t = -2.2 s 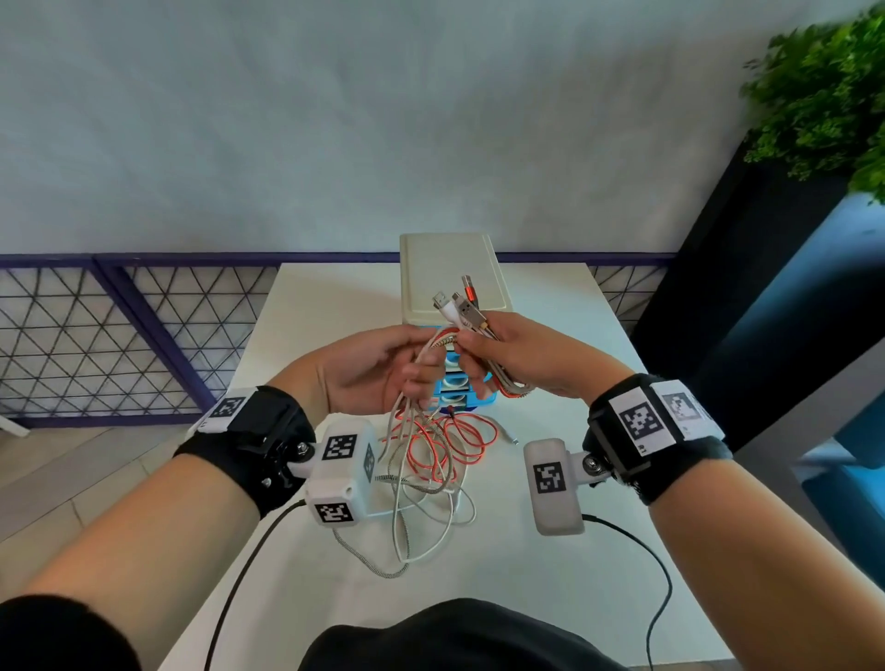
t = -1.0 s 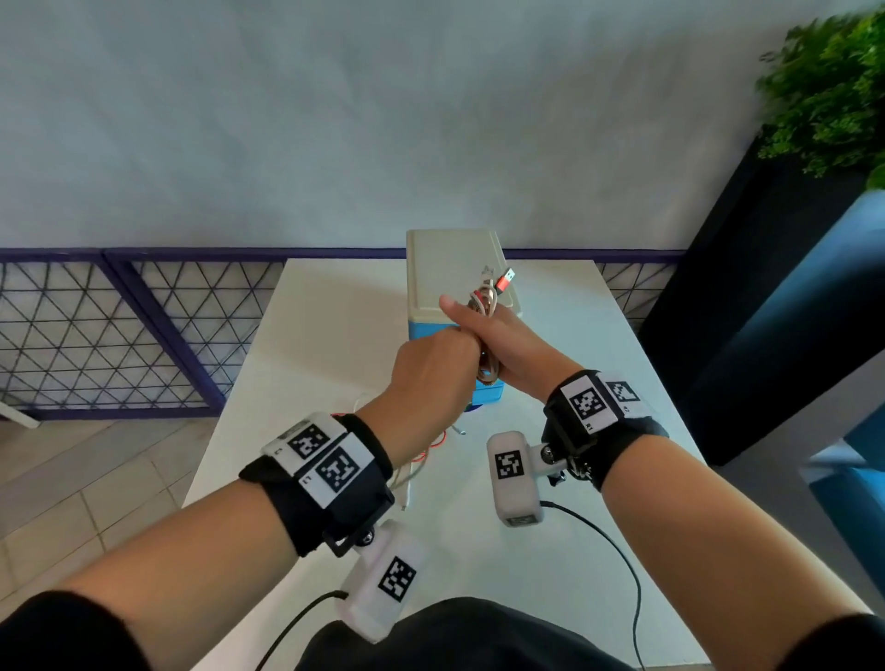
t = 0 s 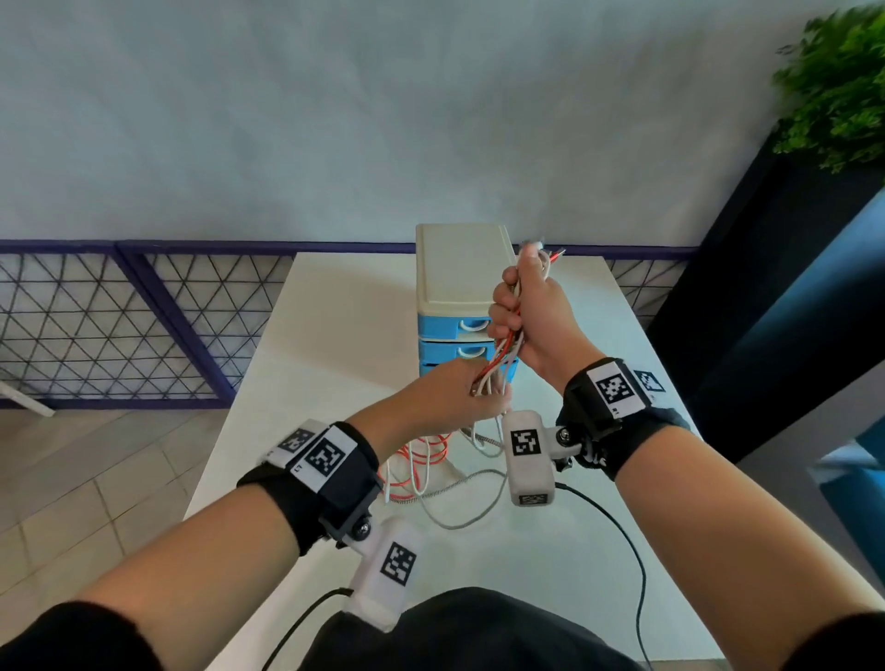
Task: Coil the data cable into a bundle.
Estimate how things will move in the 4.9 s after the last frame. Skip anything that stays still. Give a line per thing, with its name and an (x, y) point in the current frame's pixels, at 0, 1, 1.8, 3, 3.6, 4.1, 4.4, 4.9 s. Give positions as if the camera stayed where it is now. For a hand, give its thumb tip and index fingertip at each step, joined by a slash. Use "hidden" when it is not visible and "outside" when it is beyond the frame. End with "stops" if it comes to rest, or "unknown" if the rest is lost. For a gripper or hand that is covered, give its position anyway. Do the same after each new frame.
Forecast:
bunch of white, grey and orange data cables: (491, 374) (469, 368) (471, 366) (467, 363) (494, 345) (495, 362) (489, 370) (523, 358)
left hand: (508, 397)/(499, 406) (456, 414)/(449, 412) (430, 418)/(423, 410) (369, 432)/(351, 445) (487, 295)/(533, 347) (509, 328)/(494, 383) (488, 353)/(482, 404) (487, 355)/(482, 369)
right hand: (530, 243)/(510, 280) (580, 222)/(559, 261) (586, 230)/(571, 263) (600, 215)/(585, 252) (537, 218)/(514, 254) (555, 226)/(528, 259) (579, 228)/(550, 256) (507, 264)/(506, 297)

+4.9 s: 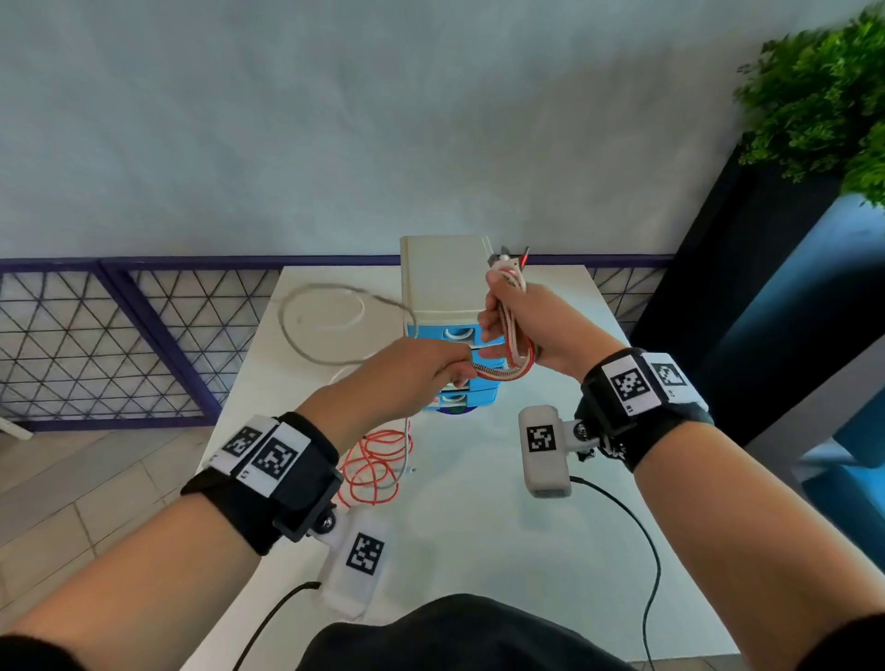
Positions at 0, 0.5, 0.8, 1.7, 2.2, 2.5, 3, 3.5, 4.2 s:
bunch of white, grey and orange data cables: (505, 362) (488, 379) (487, 390) (451, 320) (447, 312) (453, 314) (445, 328) (439, 348) (427, 366)
left hand: (470, 361)/(466, 375) (482, 380)/(452, 318) (479, 383)/(446, 323) (421, 396)/(418, 401) (402, 412)/(392, 416) (370, 422)/(367, 421) (404, 408)/(387, 400) (397, 379)/(400, 390) (369, 320)/(368, 307)
right hand: (487, 272)/(486, 304) (452, 332)/(438, 373) (443, 363)/(465, 398) (475, 291)/(474, 318) (479, 283)/(482, 306) (500, 263)/(502, 287) (474, 267)/(475, 288) (480, 274)/(477, 296) (441, 300)/(445, 322)

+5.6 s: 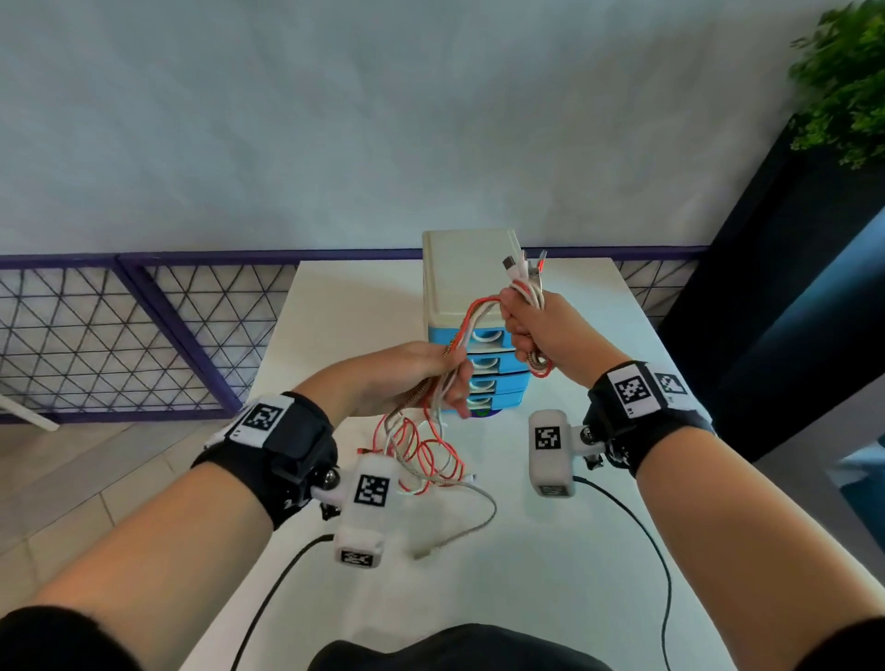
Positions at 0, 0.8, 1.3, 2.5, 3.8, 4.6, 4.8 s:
bunch of white, grey and orange data cables: (456, 357) (498, 344) (505, 332) (498, 369) (508, 371) stops
left hand: (470, 347)/(468, 377) (478, 367)/(477, 345) (518, 356)/(492, 386) (450, 368)/(460, 403) (476, 331)/(478, 343) (452, 373)/(439, 396) (456, 354)/(453, 381)
right hand: (499, 290)/(507, 317) (458, 298)/(470, 329) (497, 263)/(500, 293) (566, 239)/(560, 274) (474, 320)/(458, 358) (493, 328)/(496, 347) (495, 320)/(497, 343)

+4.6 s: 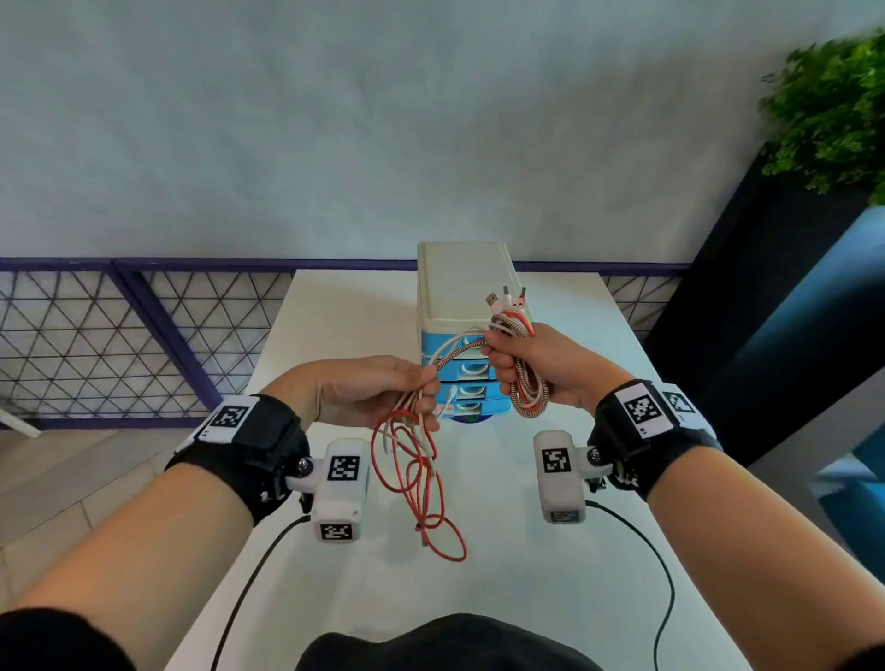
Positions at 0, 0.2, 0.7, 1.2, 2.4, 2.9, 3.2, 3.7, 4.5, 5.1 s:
bunch of white, grey and orange data cables: (498, 371) (502, 370) (491, 372) (492, 361) (519, 370) (523, 358) (514, 359) (525, 365) (536, 358) (516, 338)
left hand: (444, 371)/(431, 394) (448, 355)/(445, 381) (476, 378)/(466, 368) (501, 386)/(493, 402) (406, 382)/(417, 393) (411, 387)/(439, 388) (456, 404)/(449, 418) (434, 407)/(430, 418) (423, 411)/(424, 417) (503, 395)/(504, 388)
right hand: (484, 332)/(486, 350) (486, 325)/(487, 346) (452, 324)/(460, 357) (473, 325)/(479, 342) (504, 293)/(523, 314) (537, 285)/(543, 306) (515, 287)/(523, 308) (532, 292)/(537, 314) (548, 285)/(551, 304) (518, 274)/(510, 288)

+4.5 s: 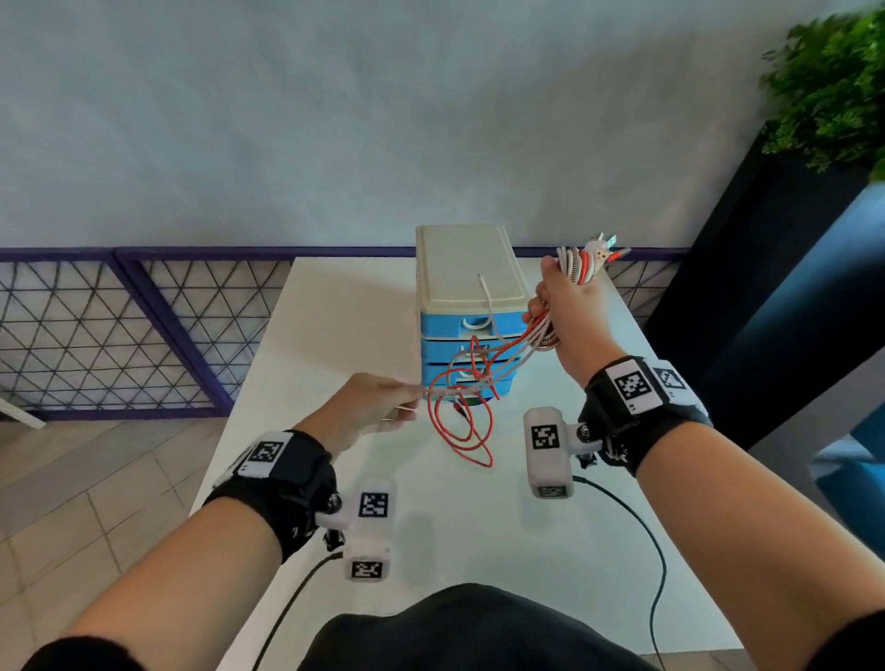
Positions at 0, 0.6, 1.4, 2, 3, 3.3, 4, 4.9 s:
bunch of white, grey and orange data cables: (534, 335) (513, 314) (538, 344) (490, 354) (519, 376) (533, 362) (554, 349) (534, 352)
left hand: (423, 390)/(423, 396) (501, 370)/(502, 364) (471, 367)/(472, 381) (478, 365)/(460, 309) (473, 373)/(467, 338) (452, 352)/(439, 352) (391, 338)/(408, 322) (444, 348)/(445, 380)
right hand: (545, 262)/(549, 280) (515, 250)/(508, 264) (522, 273)/(531, 286) (451, 325)/(449, 335) (484, 378)/(486, 371) (503, 351)/(506, 353) (516, 334)/(516, 340) (502, 346)/(507, 347)

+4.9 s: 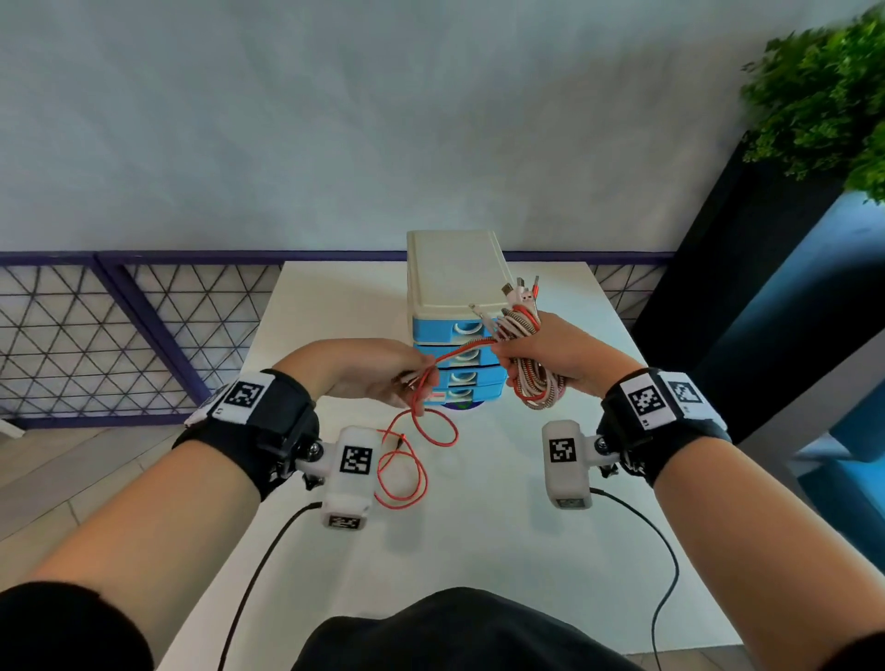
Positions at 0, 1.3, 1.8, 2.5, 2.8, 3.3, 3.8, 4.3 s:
bunch of white, grey and orange data cables: (526, 357) (542, 304) (503, 351) (504, 353) (503, 355) (546, 315) (499, 354) (514, 350)
left hand: (437, 354)/(438, 385) (479, 429)/(478, 462) (476, 344)/(459, 343) (493, 328)/(504, 334) (511, 340)/(509, 355) (472, 426)/(456, 456) (468, 335)/(455, 342) (464, 323)/(475, 330)
right hand: (494, 352)/(500, 352) (522, 276)/(530, 286) (465, 342)/(458, 346) (481, 292)/(470, 338) (474, 298)/(457, 332) (521, 289)/(521, 292) (464, 351)/(458, 354) (482, 322)/(485, 332)

